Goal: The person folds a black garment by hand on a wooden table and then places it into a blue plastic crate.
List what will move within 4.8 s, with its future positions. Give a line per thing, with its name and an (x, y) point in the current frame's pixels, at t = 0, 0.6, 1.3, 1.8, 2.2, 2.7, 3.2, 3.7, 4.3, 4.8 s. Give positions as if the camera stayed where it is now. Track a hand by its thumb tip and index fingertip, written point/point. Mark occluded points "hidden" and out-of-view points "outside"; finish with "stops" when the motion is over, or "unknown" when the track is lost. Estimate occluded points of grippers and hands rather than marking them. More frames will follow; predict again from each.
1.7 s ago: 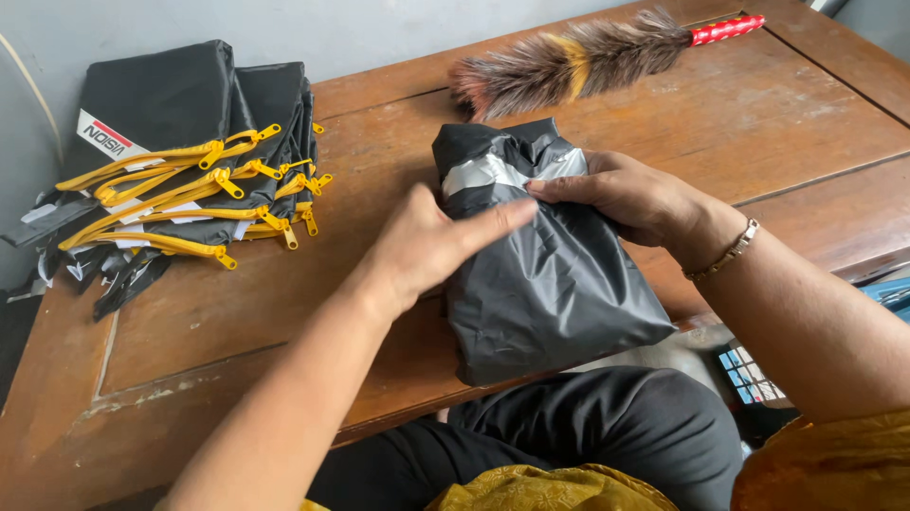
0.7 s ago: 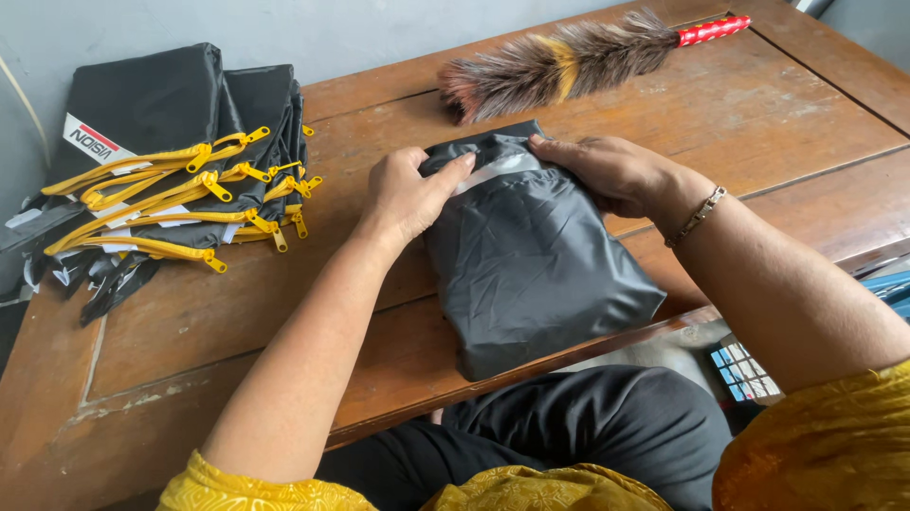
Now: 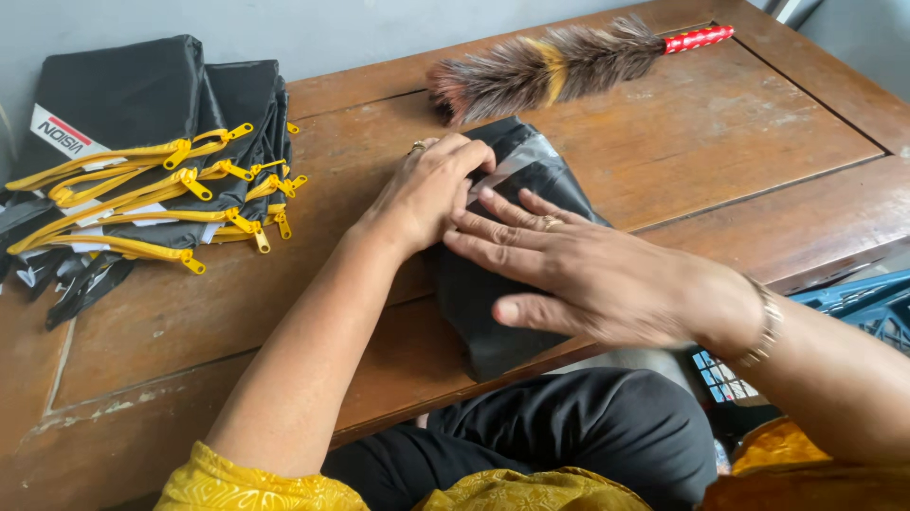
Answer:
black garment with silver stripe: (519, 234) (526, 255) (535, 257) (510, 266) (517, 263) (510, 249) (544, 355) (557, 357) stops
left hand: (462, 185)/(485, 177) (452, 180)/(478, 174) (531, 201)/(540, 178) (519, 225)/(540, 186) (528, 223)/(539, 182) (524, 202)/(535, 171) (548, 325)/(561, 274) (535, 304)/(567, 268) (474, 289)/(488, 285) (485, 407)/(445, 326)
right hand: (508, 300)/(458, 216) (526, 183)/(497, 158) (585, 205)/(549, 123) (534, 324)/(496, 258) (590, 351)/(542, 310) (584, 337)/(541, 262) (674, 482)/(606, 420) (612, 368)/(599, 319) (613, 365)/(569, 343) (608, 378)/(575, 356)

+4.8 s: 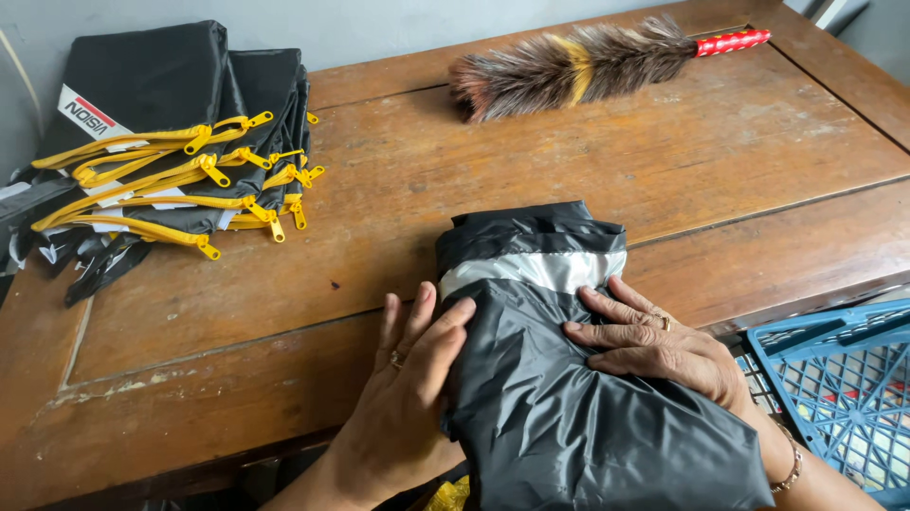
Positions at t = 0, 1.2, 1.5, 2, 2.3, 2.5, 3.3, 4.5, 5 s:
black garment with silver stripe: (576, 369) (551, 278) (543, 262) (538, 264) (546, 278) (542, 290) (491, 307) (470, 313) (483, 309)
left hand: (497, 412)/(462, 329) (495, 241)/(456, 300) (495, 208)/(467, 244) (494, 225)/(473, 234) (509, 257)/(492, 237) (491, 273)/(473, 212) (477, 397)/(480, 353) (400, 297)/(395, 292) (416, 298)/(417, 296)
right hand: (625, 390)/(592, 365) (608, 209)/(632, 215) (588, 191)/(587, 192) (553, 209)/(543, 205) (572, 226)/(542, 208) (596, 267)/(544, 237) (560, 361)/(551, 346) (467, 365)/(396, 307) (442, 348)/(423, 341)

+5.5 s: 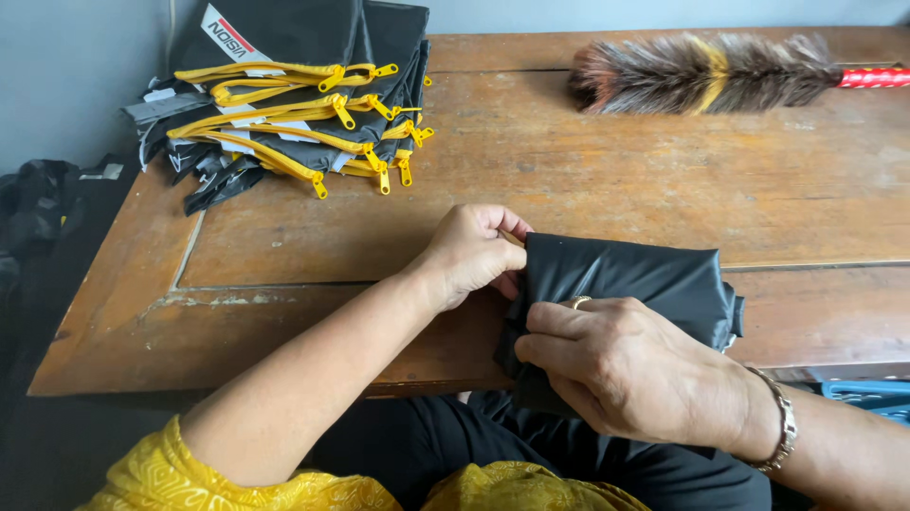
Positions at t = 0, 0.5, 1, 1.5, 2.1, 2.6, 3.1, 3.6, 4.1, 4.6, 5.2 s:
black garment with silver stripe: (626, 298) (667, 307) (663, 338) (634, 331) (622, 338) (618, 338) (605, 323) (620, 340) (583, 294) (560, 304) (556, 298)
black VISION pouch with yellow zipper: (277, 34) (277, 34) (277, 34) (277, 34) (277, 34) (277, 34) (277, 34) (277, 34) (277, 34) (277, 34) (283, 7)
left hand: (528, 264)/(535, 245) (661, 303)/(645, 258) (667, 405)/(735, 276) (648, 434)/(702, 277) (620, 448)/(664, 287) (644, 458)/(650, 279) (606, 358)/(464, 256) (609, 330)/(508, 272) (558, 272)/(466, 203) (398, 170)/(385, 181) (248, 64)/(271, 73)
right hand: (542, 358)/(526, 369) (593, 374)/(601, 378) (722, 347)/(725, 292) (673, 297)/(671, 301) (648, 276)/(686, 259) (633, 316)/(641, 222) (638, 309)/(711, 215) (650, 332)/(688, 216) (604, 284)/(639, 150) (582, 286)/(543, 263) (578, 297)/(544, 265)

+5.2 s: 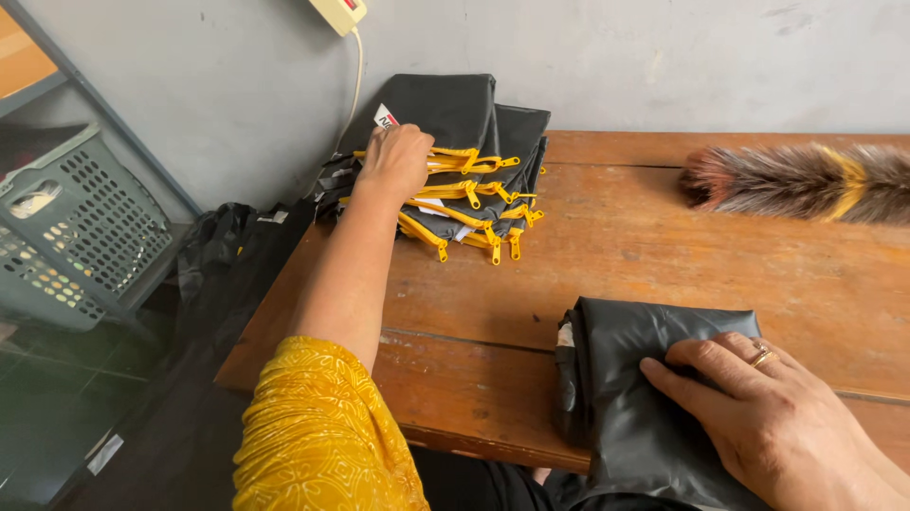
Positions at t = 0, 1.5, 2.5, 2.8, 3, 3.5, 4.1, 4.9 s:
black garment with silver stripe: (661, 397) (682, 406) (750, 484) (746, 456) (740, 454) (732, 465) (735, 467) (738, 474)
black VISION pouch with yellow zipper: (438, 116) (529, 304) (585, 313) (542, 314) (538, 314) (532, 320) (567, 316) (568, 349)
left hand: (404, 156)/(418, 163) (502, 272)/(511, 268) (633, 391)/(703, 343) (599, 385)/(672, 333) (603, 383)/(653, 348) (643, 345)/(664, 327) (661, 451)/(654, 404) (624, 475)/(614, 491)
right hand: (686, 401)/(651, 362) (707, 396)/(651, 290) outside/(725, 399) (778, 451)/(711, 396) (766, 448)/(688, 297) (747, 437)/(679, 347) (757, 427)/(659, 345) (763, 423)/(679, 401)

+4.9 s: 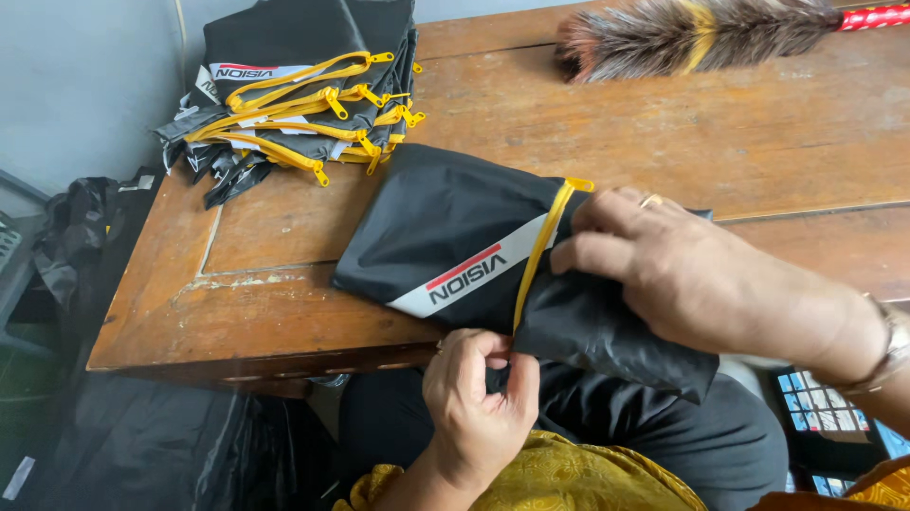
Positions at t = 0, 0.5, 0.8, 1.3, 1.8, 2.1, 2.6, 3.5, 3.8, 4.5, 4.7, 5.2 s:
black garment with silver stripe: (611, 312) (605, 283) (610, 282) (619, 275) (613, 268) (618, 270) (618, 272) (632, 262) (609, 251) (584, 258) (575, 261) (581, 266)
black VISION pouch with yellow zipper: (452, 238) (440, 255) (438, 259) (447, 260) (447, 242) (447, 235) (455, 246) (475, 203) (504, 95) (588, 65) (600, 71) (589, 143)
left hand: (517, 341)/(508, 356) (514, 362)/(506, 369) (528, 358)/(520, 367) (536, 358)/(530, 362) (541, 357)/(517, 356) (532, 345)/(507, 359) (545, 351)/(535, 383) (602, 325)/(520, 307) (595, 259)/(516, 216) (592, 229)/(538, 128) (582, 228)/(541, 151) (571, 295)/(530, 163)
right hand: (629, 263)/(556, 261) (559, 357)/(540, 291) (553, 347)/(546, 291) (547, 349)/(555, 298) (529, 342)/(554, 257) (518, 336)/(521, 232) (518, 325)/(518, 255) (653, 244)/(598, 150) (643, 247)/(643, 116) (703, 164)/(659, 133) (662, 201)/(628, 169) (634, 267)/(616, 175)

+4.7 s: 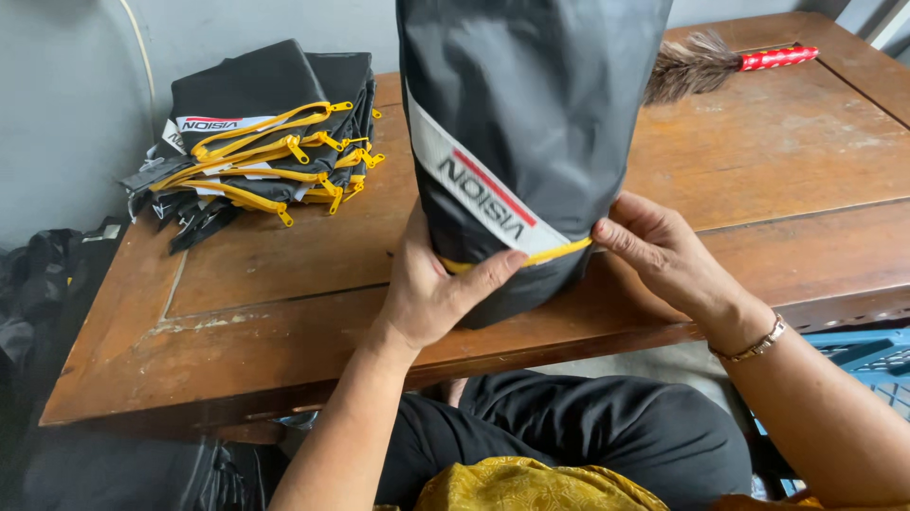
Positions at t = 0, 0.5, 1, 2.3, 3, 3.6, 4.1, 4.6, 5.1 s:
black garment with silver stripe: (519, 287) (526, 291) (532, 295) hidden (521, 294) (526, 249) (532, 196) (527, 223) (539, 264)
black VISION pouch with yellow zipper: (523, 121) (522, 181) (502, 201) (520, 223) (517, 215) (509, 265) (562, 259) (535, 254) (563, 264)
left hand: (518, 256)/(478, 190) (513, 317)/(469, 201) (510, 238)/(489, 233) (507, 283)/(512, 277) (482, 280)/(480, 281) (569, 372)/(551, 364) (566, 291)/(538, 171) (560, 298)/(498, 168) (568, 282)/(559, 234)
right hand: (591, 228)/(562, 201) (577, 289)/(554, 207) (565, 245)/(573, 251) (552, 293)/(546, 267) (552, 294)/(551, 279) (587, 257)/(590, 209) (554, 169)/(483, 121) (566, 288)/(527, 225) (587, 300)/(550, 268)

